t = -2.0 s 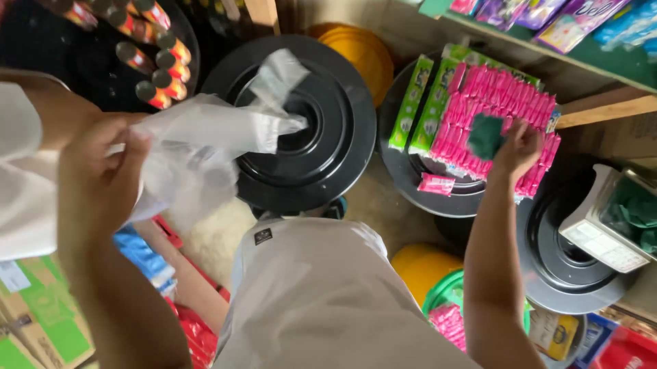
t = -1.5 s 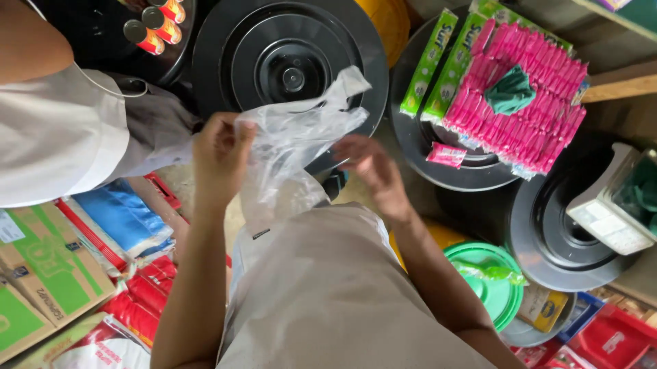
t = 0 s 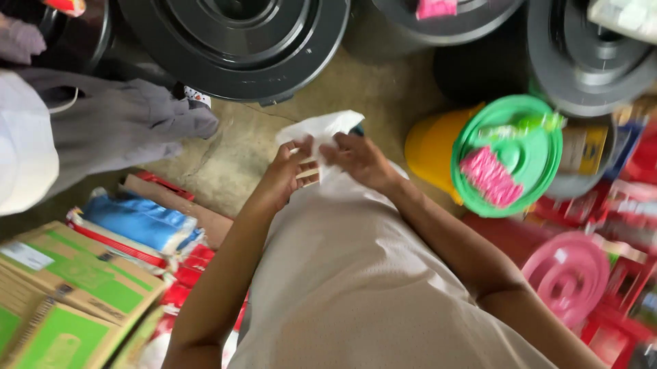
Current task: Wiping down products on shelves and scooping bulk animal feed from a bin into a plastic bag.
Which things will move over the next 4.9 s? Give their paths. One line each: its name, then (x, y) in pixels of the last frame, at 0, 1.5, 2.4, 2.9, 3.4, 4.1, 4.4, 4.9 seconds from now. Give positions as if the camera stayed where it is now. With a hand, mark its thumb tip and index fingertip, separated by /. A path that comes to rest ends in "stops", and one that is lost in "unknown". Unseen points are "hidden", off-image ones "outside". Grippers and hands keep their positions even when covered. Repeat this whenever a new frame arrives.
clear plastic bag: (323, 144) (259, 285) (257, 266) (291, 271) (282, 237) (279, 228) (251, 219) (261, 218)
black bin lid: (234, 15) (183, 15) (170, 33) outside outside outside outside hidden
left hand: (294, 137)/(302, 142) (287, 300)/(279, 308) (276, 281)/(265, 288) (315, 285)/(297, 284) (298, 250)/(279, 245) (275, 241)/(258, 236) (271, 233)/(261, 227) (237, 228)/(238, 217)
right hand: (330, 145)/(335, 151) (230, 130)/(188, 108) (229, 127)/(181, 105) unknown

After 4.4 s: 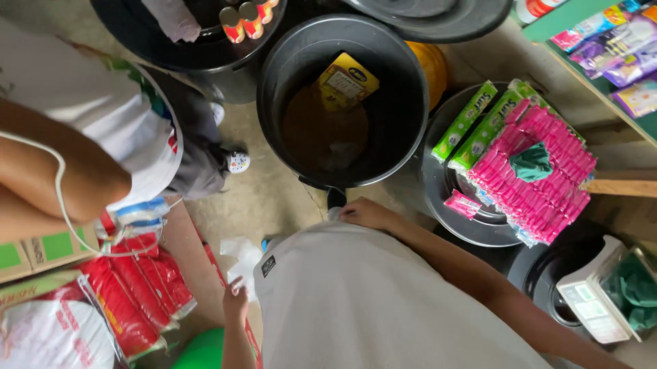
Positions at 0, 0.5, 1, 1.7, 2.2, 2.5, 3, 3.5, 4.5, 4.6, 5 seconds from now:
clear plastic bag: (242, 261) (249, 267) (292, 269) (377, 338) (398, 329) (395, 330) (395, 330) (401, 330) (405, 346) (400, 353) (368, 350)
green bucket lid: hidden (471, 360) (471, 360) (471, 360) (478, 358) (477, 360) (474, 355) (476, 352) outside outside (444, 357)
strip of pink sachets: hidden (450, 368) (450, 368) (450, 368) (455, 365) (454, 368) (450, 362) (452, 360) outside outside outside
green Surf packet: hidden (487, 344) (487, 344) (487, 344) (493, 349) (494, 351) (490, 345) (492, 342) outside outside (458, 348)
left hand: (246, 286)/(243, 274) (225, 260)/(233, 252) (290, 269)/(300, 261) (392, 311)/(399, 299) (422, 309)/(425, 297) (422, 306)/(423, 293) (419, 304)/(422, 294) (422, 307)/(425, 296) (413, 368)/(419, 352) (408, 366)/(414, 350) (381, 323)/(377, 308)
right hand: (346, 215)/(342, 209) (407, 325)/(407, 321) outside outside outside outside outside outside outside outside outside

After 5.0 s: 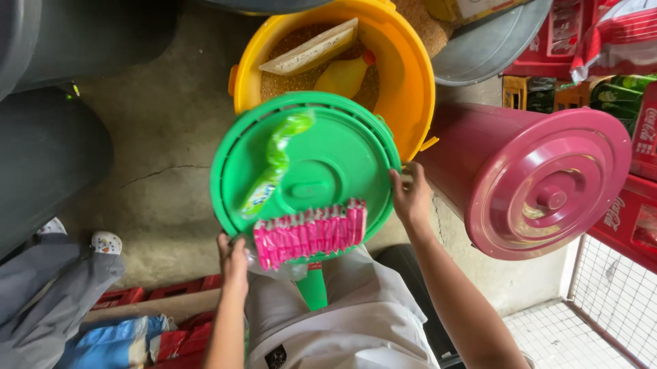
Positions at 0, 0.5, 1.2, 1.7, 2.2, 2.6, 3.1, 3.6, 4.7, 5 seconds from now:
clear plastic bag: (277, 269) (253, 269) (254, 263) (259, 235) (261, 209) (225, 248) outside outside outside outside
green bucket lid: (306, 176) (277, 172) (271, 164) (317, 127) (317, 108) (332, 128) stops
strip of pink sachets: (309, 235) (295, 231) (289, 218) (323, 188) (313, 165) (327, 175) stops
green Surf packet: (276, 162) (233, 165) (228, 152) (285, 104) (292, 74) (313, 88) stops
cut plastic bottle scoop: (344, 77) (344, 77) (393, 101) (442, 129) (404, 124) (425, 177) (58, 314) outside outside outside
left hand: (243, 239)/(231, 229) (207, 238)/(213, 236) (214, 229)/(216, 225) (244, 191)/(233, 178) (244, 185)/(225, 161) (175, 243)/(160, 238) outside outside outside outside
right hand: (391, 170)/(400, 162) (366, 68)/(375, 42) (417, 138)/(437, 117) (397, 167)/(410, 160) (385, 175)/(404, 151) (404, 236)/(441, 205) outside/(114, 360) outside outside outside

